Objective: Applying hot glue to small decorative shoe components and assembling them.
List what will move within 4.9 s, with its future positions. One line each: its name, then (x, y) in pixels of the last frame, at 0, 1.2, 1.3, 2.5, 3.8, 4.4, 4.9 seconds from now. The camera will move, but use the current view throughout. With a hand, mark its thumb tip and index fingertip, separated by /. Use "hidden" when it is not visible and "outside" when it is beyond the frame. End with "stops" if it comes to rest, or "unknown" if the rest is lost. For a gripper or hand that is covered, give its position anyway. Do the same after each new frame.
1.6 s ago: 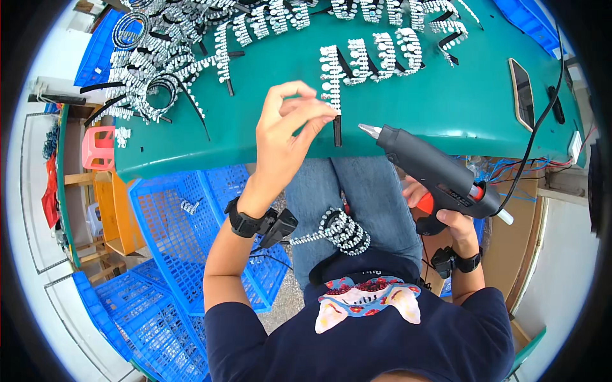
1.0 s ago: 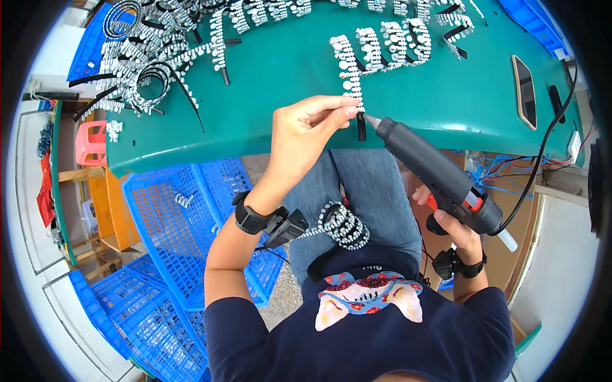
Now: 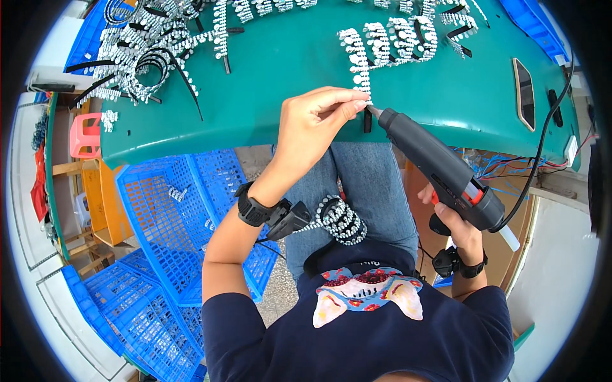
black hot glue gun: (447, 172) (472, 153) (475, 153) (491, 149) (488, 154) (474, 159) (477, 158)
pearl-beaded black spiral strap: hidden (382, 46) (382, 45) (392, 53) (334, 73) (335, 92) (333, 91)
right hand: (437, 206)/(432, 191) (459, 193)/(451, 154) (460, 193)/(453, 154) (476, 191)/(465, 150) (473, 193)/(458, 153) (463, 200)/(455, 151) (474, 200)/(462, 162)

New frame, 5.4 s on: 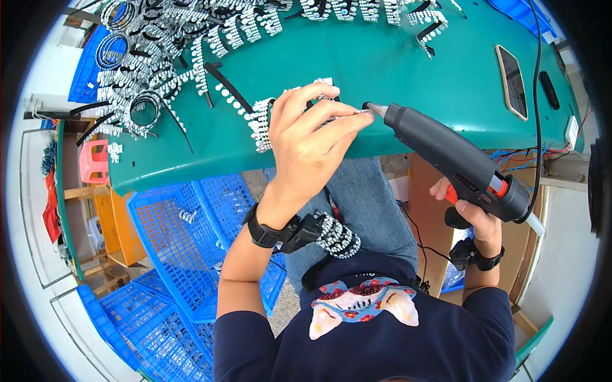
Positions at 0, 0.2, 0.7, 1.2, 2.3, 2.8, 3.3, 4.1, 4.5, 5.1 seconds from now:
black hot glue gun: (460, 164) (460, 165) (460, 165) (455, 162) (469, 159) (470, 160) (470, 161) (469, 161) (469, 161) (473, 157)
pearl-beaded black spiral strap: (304, 115) (303, 116) (302, 116) (302, 116) (307, 119) (309, 119) (304, 120) (303, 119) (304, 121) (309, 95)
right hand: (459, 208)/(445, 169) (460, 209)/(445, 176) (458, 209)/(445, 175) (454, 203)/(448, 179) (459, 198)/(454, 161) (460, 199)/(455, 163) (457, 199)/(456, 174) (455, 198)/(455, 171) (455, 199)/(453, 174) (460, 191)/(461, 170)

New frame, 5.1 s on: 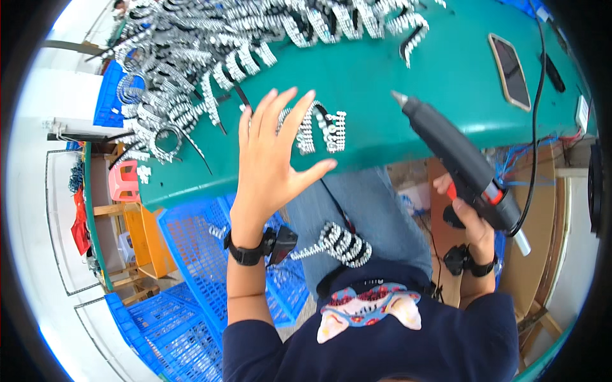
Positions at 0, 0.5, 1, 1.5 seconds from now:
black hot glue gun: (463, 165) (460, 166) (462, 159) (429, 165)
pearl-beaded black spiral strap: (301, 129) outside hidden hidden
left hand: (326, 161)/(313, 96) outside (280, 162)/(280, 121) (303, 252)/(303, 244)
right hand: (453, 201)/(451, 180) (447, 201)/(444, 184) (455, 199)/(448, 158) (426, 211)/(418, 167)

